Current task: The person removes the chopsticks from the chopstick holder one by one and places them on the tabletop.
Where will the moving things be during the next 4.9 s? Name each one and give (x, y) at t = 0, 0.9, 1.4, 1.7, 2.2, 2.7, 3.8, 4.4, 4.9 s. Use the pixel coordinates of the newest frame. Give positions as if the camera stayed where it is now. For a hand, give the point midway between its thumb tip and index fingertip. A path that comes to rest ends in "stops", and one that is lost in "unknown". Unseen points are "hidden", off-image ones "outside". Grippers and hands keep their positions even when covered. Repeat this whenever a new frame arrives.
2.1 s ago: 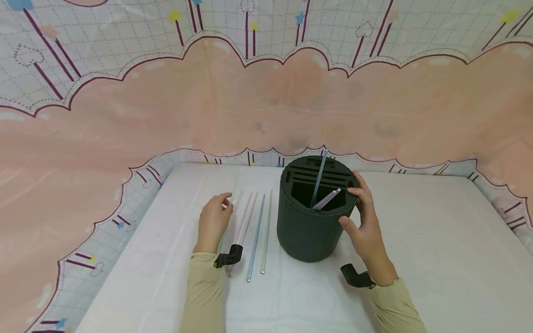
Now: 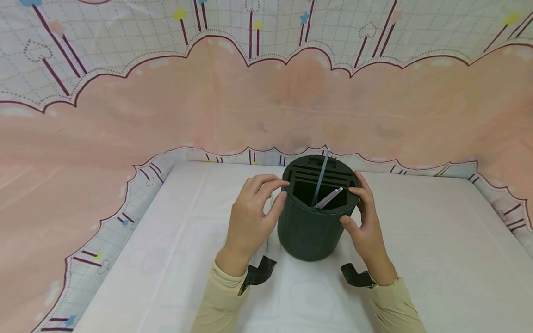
purple chopstick: (325, 200) (325, 200) (315, 196) (300, 191) (252, 182) (206, 176) (234, 186) (231, 208) (226, 225)
left hand: (280, 190) (316, 207) (311, 201) (300, 198) (257, 180) (211, 171) (232, 181) (230, 197) (227, 208)

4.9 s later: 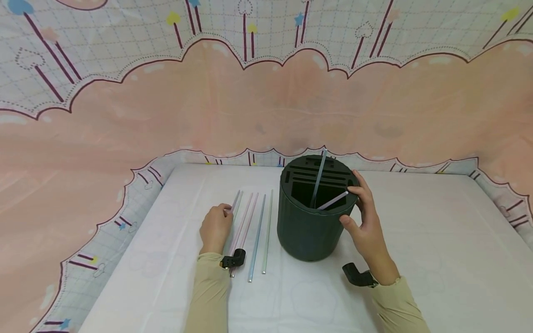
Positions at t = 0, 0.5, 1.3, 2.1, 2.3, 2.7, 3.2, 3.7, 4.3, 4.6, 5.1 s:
purple chopstick: (331, 203) (331, 203) (331, 203) (331, 203) (325, 207) (307, 202) (293, 208) (208, 194) (197, 180) (204, 185) (204, 201)
left hand: (225, 210) (230, 209) (270, 193) (315, 213) (313, 214) (305, 205) (295, 207) (214, 188) (195, 174) (201, 175) (201, 189)

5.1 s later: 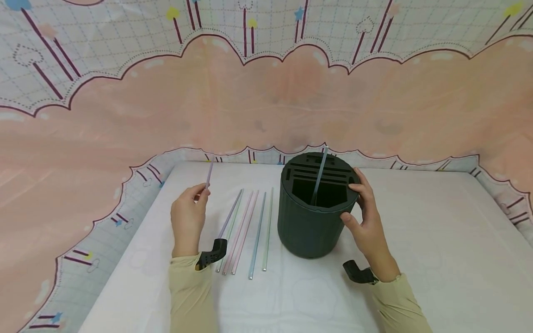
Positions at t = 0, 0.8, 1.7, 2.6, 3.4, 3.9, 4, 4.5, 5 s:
purple chopstick: (205, 198) (211, 228) hidden (214, 230) stops
blue chopstick: (319, 178) (319, 178) (319, 178) (319, 178) (326, 181) (318, 196) (312, 195) (297, 190) (241, 179)
left hand: (202, 187) (214, 211) (241, 202) (297, 188) (323, 199) (315, 202) (311, 200) (298, 193) (236, 175)

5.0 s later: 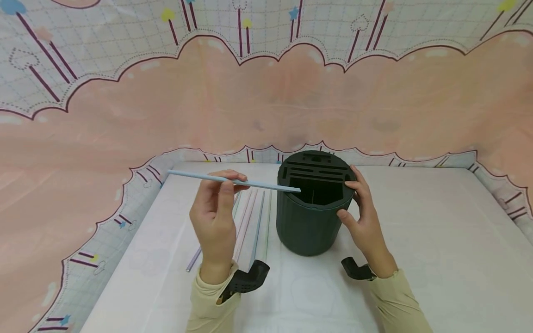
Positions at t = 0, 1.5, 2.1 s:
blue chopstick: (234, 181) (188, 198) (203, 219)
left hand: (229, 178) (186, 188) (203, 208)

